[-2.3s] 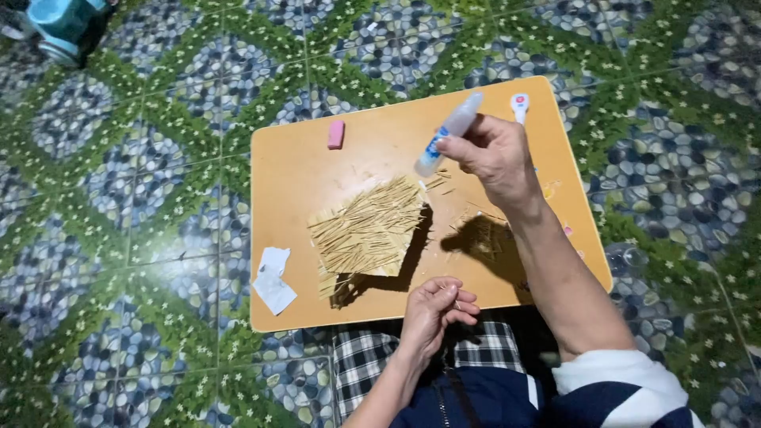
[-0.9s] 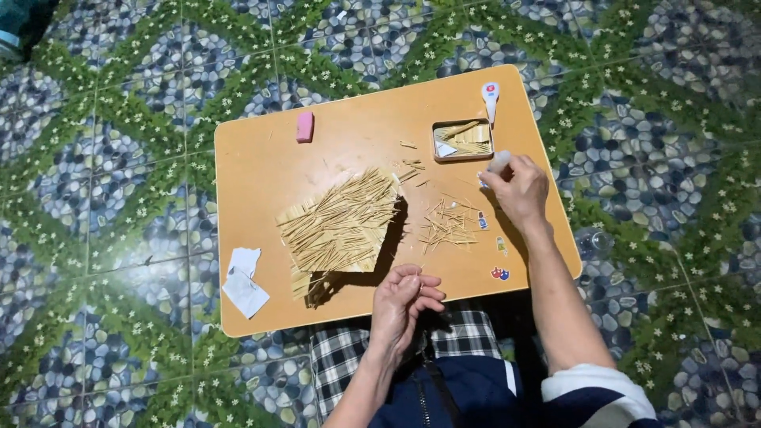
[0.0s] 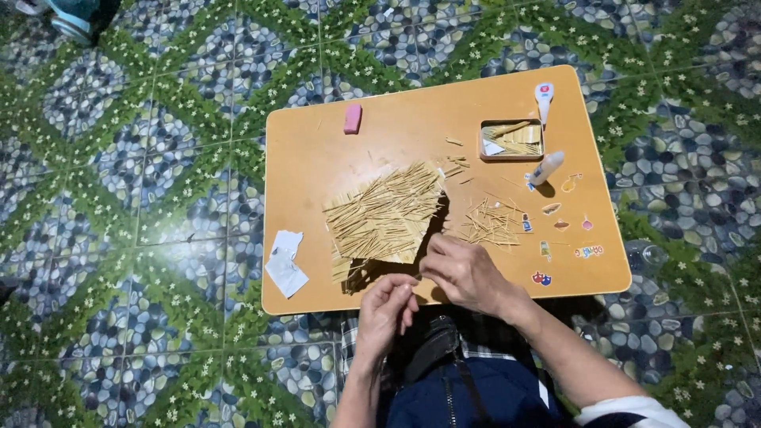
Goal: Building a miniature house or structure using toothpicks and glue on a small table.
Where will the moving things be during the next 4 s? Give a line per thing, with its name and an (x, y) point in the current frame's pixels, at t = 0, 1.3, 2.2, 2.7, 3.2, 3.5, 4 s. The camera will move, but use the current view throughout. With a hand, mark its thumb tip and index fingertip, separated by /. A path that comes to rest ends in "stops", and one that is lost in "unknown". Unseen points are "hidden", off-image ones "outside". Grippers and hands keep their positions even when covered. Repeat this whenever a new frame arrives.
left hand: (408, 287)/(416, 282) (386, 282)/(383, 272) (392, 284)/(390, 275) (382, 278)/(380, 274) (383, 275)/(385, 270) (393, 285)/(389, 270) (389, 279)/(391, 275)
right hand: (427, 271)/(430, 271) (401, 282)/(401, 284) (410, 288)/(414, 289) (404, 257)/(406, 259) (400, 258)/(403, 260) (407, 288)/(402, 285) (408, 267)/(411, 271)

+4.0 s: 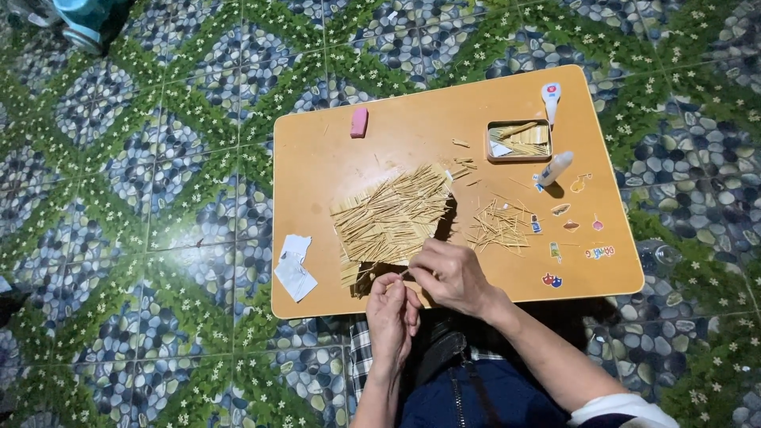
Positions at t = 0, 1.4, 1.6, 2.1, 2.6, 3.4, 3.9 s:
left hand: (396, 281)/(398, 278) (371, 279)/(405, 273) (382, 281)/(414, 272) (405, 288)/(409, 289) (391, 277)/(395, 274) (395, 266)/(396, 268) (450, 280)/(453, 276)
right hand: (415, 269)/(417, 273) (415, 299)/(406, 295) (420, 296)/(416, 299) (417, 294)/(424, 293) (405, 263)/(413, 264) (497, 238)/(497, 240) (519, 243)/(520, 230)

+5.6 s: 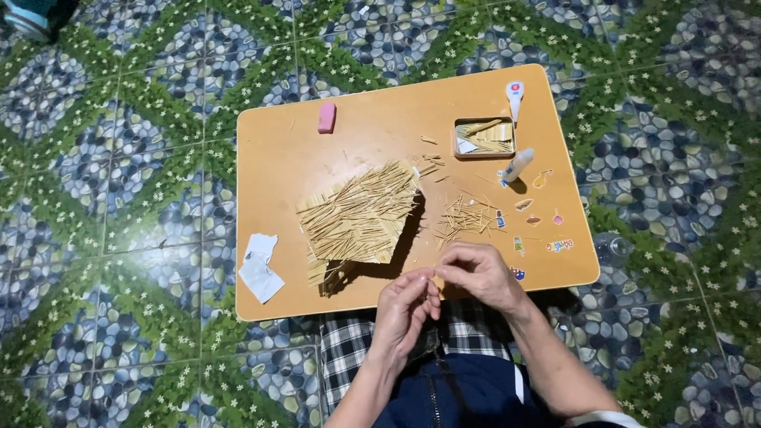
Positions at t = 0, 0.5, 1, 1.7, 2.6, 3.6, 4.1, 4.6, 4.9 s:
single toothpick: (433, 270) (424, 278) (401, 282) (402, 252) hidden hidden hidden hidden hidden
left hand: (422, 280)/(432, 272) (417, 284)/(417, 286) (390, 286)/(391, 288) (384, 283)/(386, 284) (376, 282)/(379, 282) (378, 286)/(384, 271) (376, 280)/(384, 272) (376, 276)/(385, 266) (375, 275)/(383, 265)
right hand: (440, 273)/(441, 277) (432, 281)/(433, 278) (412, 279)/(419, 281) (411, 252)/(414, 256) (394, 242)/(398, 246) (401, 246)/(406, 247) (399, 245)/(405, 248) (398, 253)/(401, 253) (400, 247)/(402, 247)

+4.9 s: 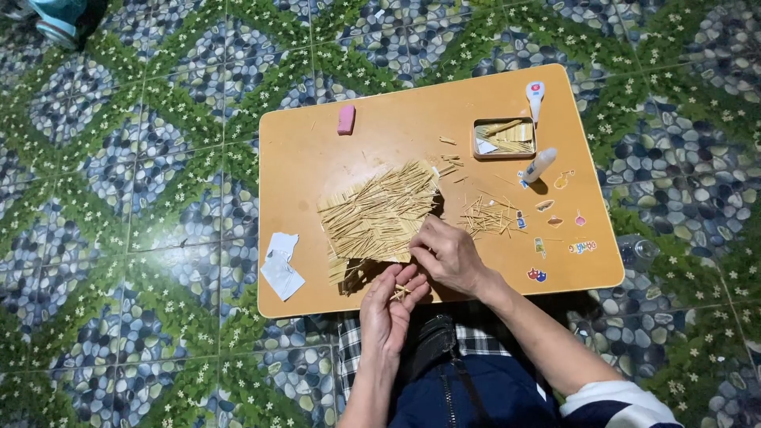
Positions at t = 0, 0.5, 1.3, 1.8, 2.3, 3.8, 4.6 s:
small bunch of toothpick pieces: (400, 291) (400, 289) (393, 282) (391, 282) (388, 280) (405, 293) (411, 305)
left hand: (389, 277)/(397, 267) (386, 280)/(396, 267) (379, 261)/(384, 266) (381, 266)/(381, 266) (372, 264)/(376, 266) (392, 284)/(403, 269) (406, 281)/(414, 278)
right hand: (414, 249)/(416, 249) (417, 249)/(414, 247) (412, 245)/(410, 248) (404, 251)/(403, 253) (389, 257)/(397, 260) (421, 295)/(427, 295) (420, 276)/(416, 270)

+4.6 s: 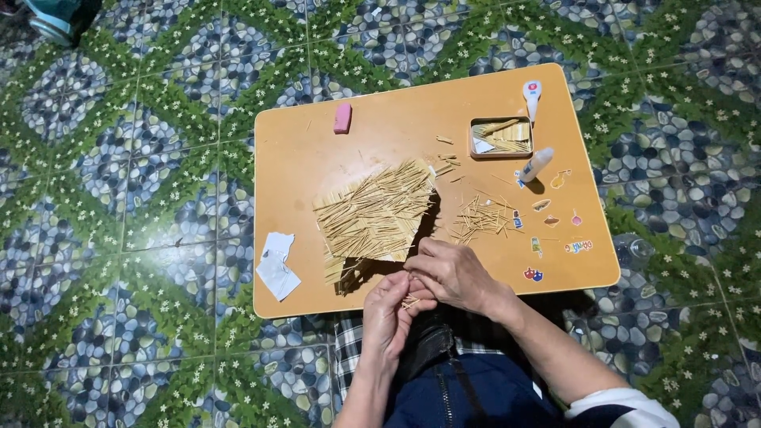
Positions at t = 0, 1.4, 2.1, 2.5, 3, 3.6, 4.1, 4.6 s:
small bunch of toothpick pieces: (408, 303) hidden hidden (385, 299) (388, 290) (390, 288) (395, 289) (399, 291)
left hand: (403, 279)/(411, 276) (404, 294)/(404, 286) (399, 293)/(403, 289) (370, 277)/(378, 268) (378, 275)/(384, 261) (382, 267)/(383, 266) (401, 280)/(402, 276) (389, 281)/(392, 267)
right hand: (417, 275)/(413, 268) (416, 289)/(416, 289) (415, 284)/(416, 281) (398, 256)/(399, 259) (393, 252)/(395, 256) (393, 253)/(396, 258) (412, 273)/(412, 273) (409, 291)/(406, 289)

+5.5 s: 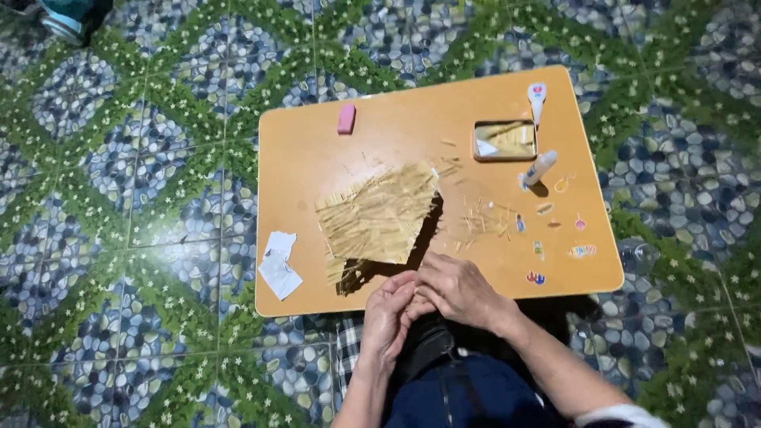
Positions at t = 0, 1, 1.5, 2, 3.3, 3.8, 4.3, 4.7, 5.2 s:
left hand: (410, 287)/(417, 277) (393, 277)/(398, 269) (397, 279)/(400, 270) (395, 283)/(399, 276) (391, 281)/(393, 282) (386, 278)/(394, 272) (392, 283)/(394, 271) (389, 271)/(389, 267) (382, 269)/(393, 265)
right hand: (422, 288)/(422, 282) (414, 258)/(411, 256) (417, 257)/(414, 256) (417, 281)/(410, 275) (408, 286)/(406, 283) (411, 263)/(413, 263) stops

